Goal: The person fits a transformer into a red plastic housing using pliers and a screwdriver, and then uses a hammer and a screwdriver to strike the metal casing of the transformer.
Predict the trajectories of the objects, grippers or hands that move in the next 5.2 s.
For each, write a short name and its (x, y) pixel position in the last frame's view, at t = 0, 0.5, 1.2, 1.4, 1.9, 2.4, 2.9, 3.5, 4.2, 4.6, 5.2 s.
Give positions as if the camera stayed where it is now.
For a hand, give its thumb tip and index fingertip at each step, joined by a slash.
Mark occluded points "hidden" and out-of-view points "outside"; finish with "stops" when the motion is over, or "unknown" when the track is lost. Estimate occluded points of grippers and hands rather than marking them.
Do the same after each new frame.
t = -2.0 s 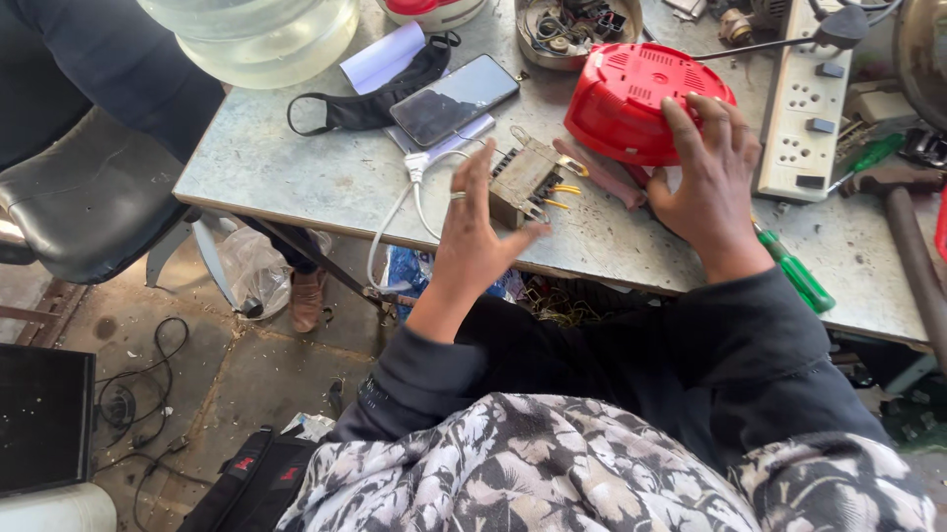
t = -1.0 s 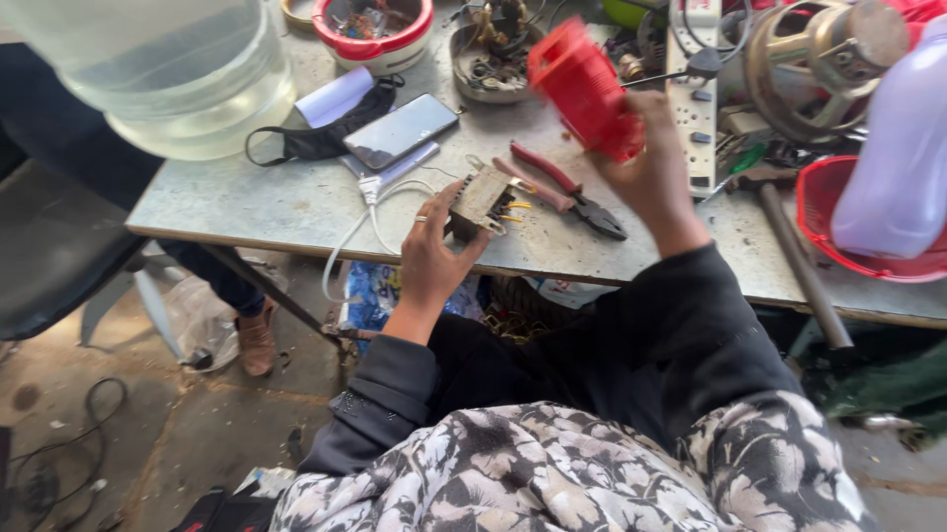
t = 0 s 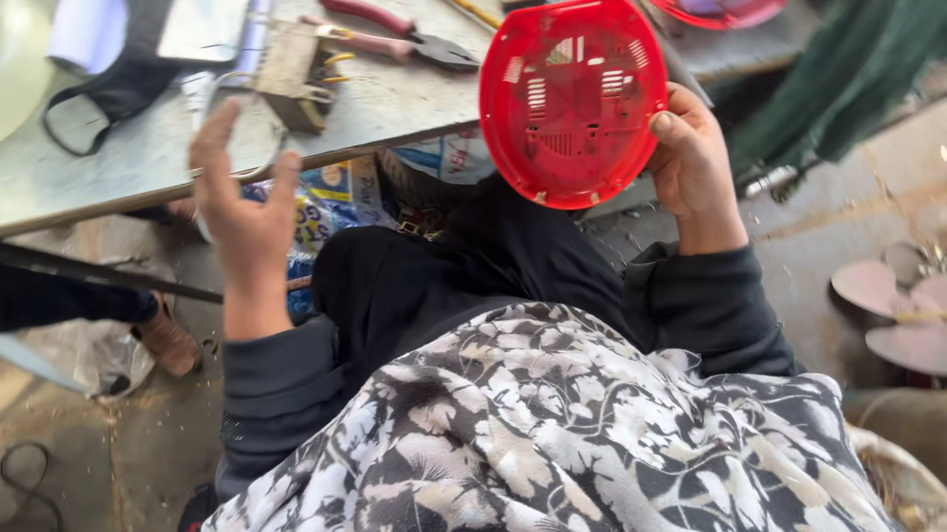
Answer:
red slotted plastic housing base: (574, 100) (550, 120) (482, 165) (495, 185) (505, 230) (384, 179) (465, 252) (430, 222) (322, 180) stops
red domed plastic housing cover: (718, 9) outside outside outside outside (488, 199) (535, 240) (420, 199) (321, 169) stops
left hand: (296, 155)/(238, 111) (351, 193)/(325, 139) (427, 226)/(441, 193) (444, 230)/(451, 193) (431, 230)/(457, 212) (376, 208)/(434, 197) (483, 271)/(469, 247) (378, 284)/(358, 278) (398, 290)/(369, 265) (428, 330)/(395, 292) (422, 333)/(378, 278)
right hand: (670, 114)/(644, 83) (670, 139)/(627, 122) (701, 29)/outside outside outside (599, 210)/(566, 194) (569, 226)/(546, 229) (416, 187)/(410, 189) (368, 180)/(364, 161) (415, 256)/(403, 235) (430, 276)/(412, 268)

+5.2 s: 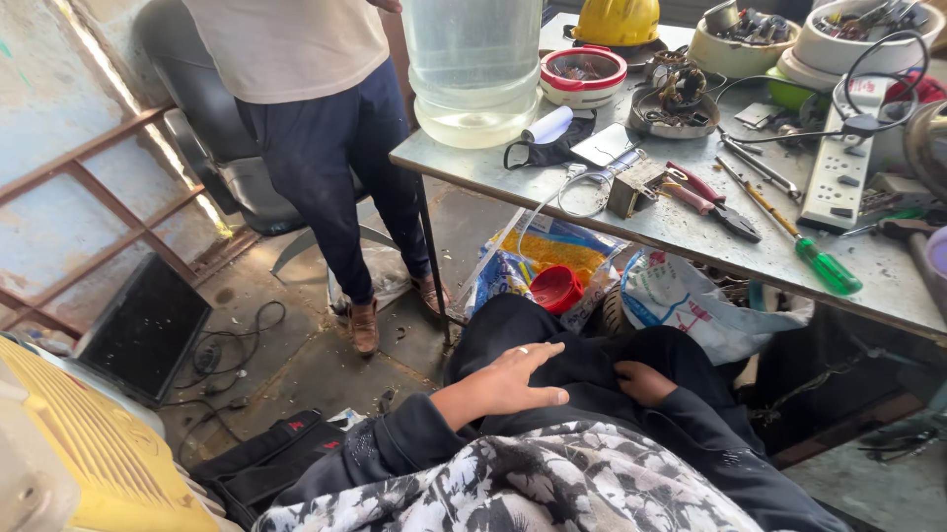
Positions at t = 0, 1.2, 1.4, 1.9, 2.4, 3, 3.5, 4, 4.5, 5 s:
left hand: (562, 401)/(558, 346) (607, 464)/(611, 411) (588, 473)/(599, 416) (623, 281)/(604, 209) (653, 252)/(602, 167) (652, 250)/(602, 189) (649, 236)/(619, 194) (650, 243)/(613, 188) (646, 244)/(611, 187) (647, 241)/(624, 177)
right hand: (594, 377)/(583, 363) (653, 431)/(645, 416) (647, 433)/(635, 411) (738, 252)/(738, 237) (702, 261)/(709, 227) (702, 258)/(709, 229) (670, 243)/(682, 214) (669, 233)/(670, 210) (649, 246)/(646, 222) (718, 234)/(726, 206)

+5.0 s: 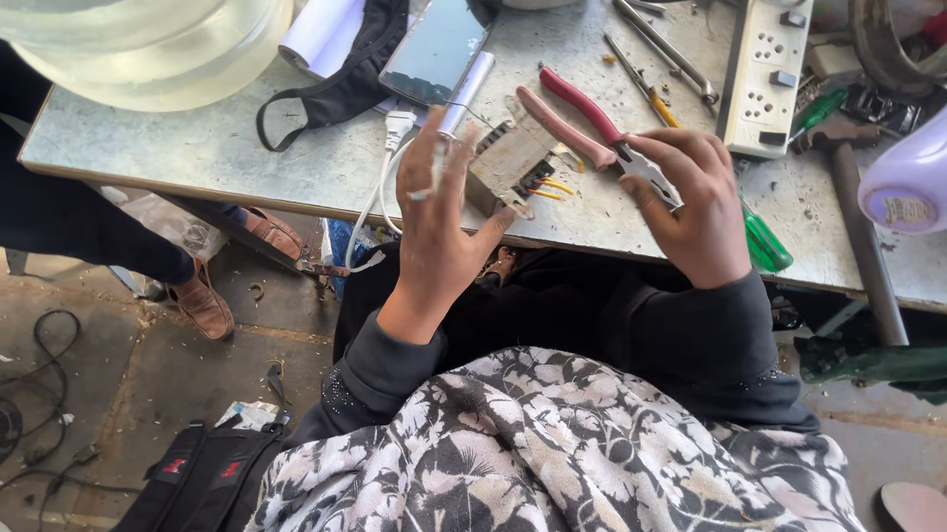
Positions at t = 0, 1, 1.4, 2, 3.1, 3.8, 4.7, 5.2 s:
metal transformer: (511, 163) (537, 189) (536, 189) (536, 192) (548, 192) (532, 196) (530, 163) (531, 169)
left hand: (524, 214)/(475, 140) (498, 165)/(500, 151) (483, 192)/(462, 148) (532, 249)/(484, 143) (537, 240)/(511, 171) (509, 237)/(485, 179) (509, 125)/(486, 174) (485, 160)/(473, 168)
right hand: (612, 188)/(619, 143) (609, 214)/(615, 176) (619, 210)/(625, 174) (609, 254)/(624, 208) (582, 207)/(575, 150) (563, 206)/(560, 152) (579, 131)/(553, 136) (585, 155)/(585, 138)

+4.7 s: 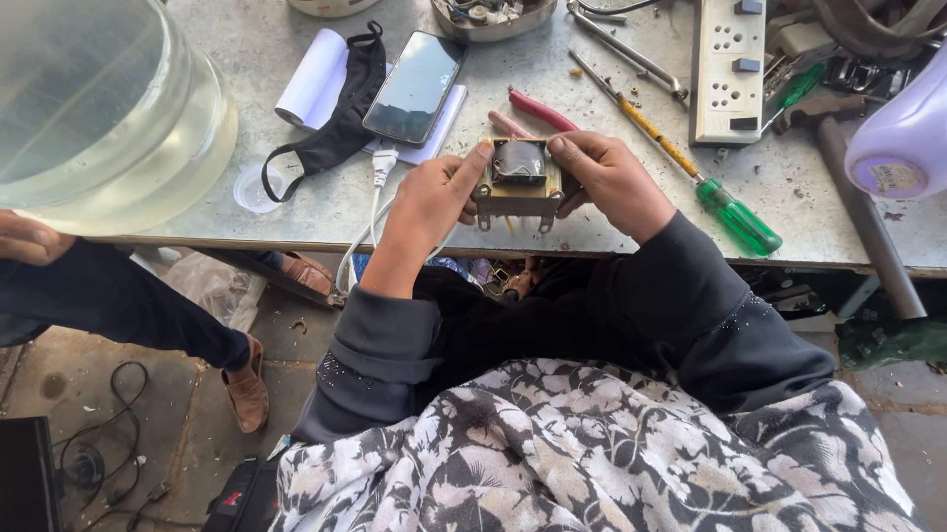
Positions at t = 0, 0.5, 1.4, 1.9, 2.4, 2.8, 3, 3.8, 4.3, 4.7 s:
metal transformer: (518, 177) (517, 183) (518, 182) (516, 182) (515, 177) (515, 189) (513, 195) (495, 193) (501, 192) (498, 186)
claw hammer: (861, 207) (861, 207) (861, 207) (851, 188) (854, 180) (846, 181) (834, 180) (659, 208) (670, 208) (671, 196)
left hand: (489, 144)/(479, 193) (470, 180)/(463, 189) (497, 224)/(453, 156) (539, 214)/(482, 144) (532, 222)/(475, 156) (529, 233)/(476, 163) (531, 238)/(472, 169) (525, 228)/(450, 163) (528, 230)/(451, 164) (533, 227)/(440, 165)
right hand: (558, 141)/(540, 149) (566, 162)/(566, 146) (672, 205)/(677, 195) (858, 237)/(884, 210) (878, 216)/(873, 175) (851, 211)/(836, 171) (840, 235)/(835, 185) (659, 278)/(674, 211) (671, 282)/(707, 218) (692, 262)/(711, 190)

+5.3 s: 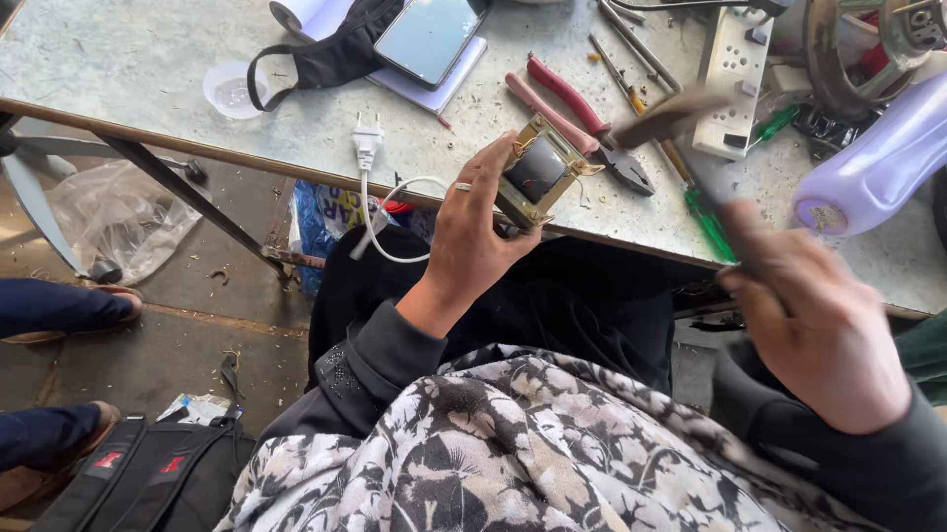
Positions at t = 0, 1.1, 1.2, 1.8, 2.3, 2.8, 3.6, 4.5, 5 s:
metal transformer: (539, 171) (522, 155) (520, 155) (529, 157) (535, 159) (530, 156) (519, 153) (509, 161) (494, 168)
claw hammer: (707, 177) (791, 132) (654, 170) (724, 89) (776, 133) (648, 189) (663, 227) (623, 248) (617, 245)
left hand: (540, 221)/(507, 137) (540, 202)/(483, 117) (541, 200)/(482, 112) (543, 204)/(491, 118) (547, 209)/(497, 120) (542, 208)/(493, 117) (527, 213)/(471, 110) (531, 209)/(483, 123) (518, 212)/(463, 129)
right hand: (742, 286)/(752, 206) (760, 247)/(771, 172) (723, 242)/(709, 169) (765, 197)/(754, 110) (745, 256)/(748, 199) (669, 264)/(670, 191) (669, 302)/(691, 236) (628, 318)/(639, 259) (620, 313)/(631, 254)

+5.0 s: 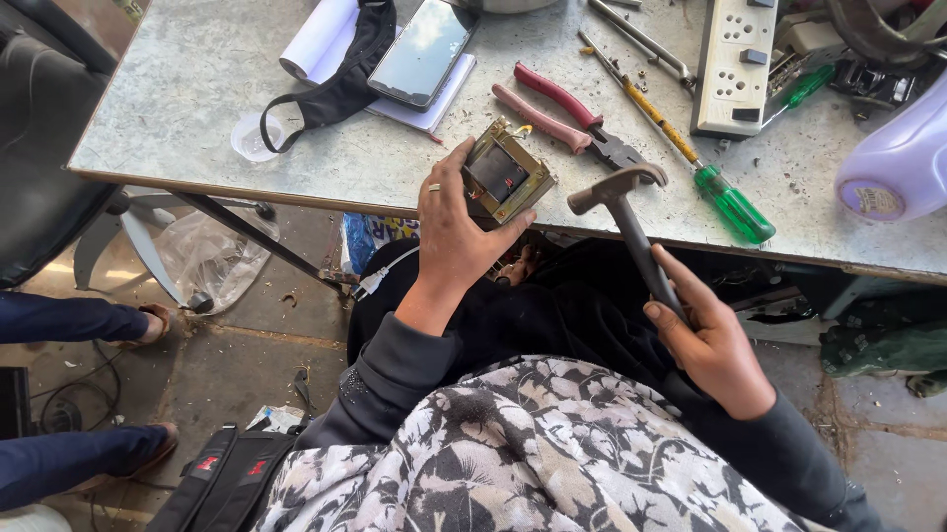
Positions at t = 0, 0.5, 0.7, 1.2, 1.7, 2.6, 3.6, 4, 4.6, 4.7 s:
metal transformer: (503, 174) (494, 184) (494, 186) (484, 184) (482, 177) (501, 183) (543, 189) (552, 188) stops
claw hammer: (636, 239) (637, 218) (775, 155) (676, 221) (685, 227) (653, 238) (656, 246) (667, 174) (808, 129) (811, 154)
left hand: (533, 215)/(468, 141) (526, 222)/(466, 146) (524, 229)/(461, 152) (511, 229)/(458, 145) (516, 229)/(429, 143) (482, 226)/(482, 133) (537, 242)/(512, 142) (548, 237)/(515, 145) (552, 238)/(521, 144) (553, 239)/(521, 136)
right hand: (653, 310)/(660, 248) (679, 280)/(689, 215) (706, 271)/(721, 220) (677, 300)/(695, 228) (686, 299)/(706, 229) (661, 313)/(673, 244) (695, 327)/(690, 245) (719, 282)/(695, 201) (819, 249)/(842, 136) (824, 259)/(855, 159)

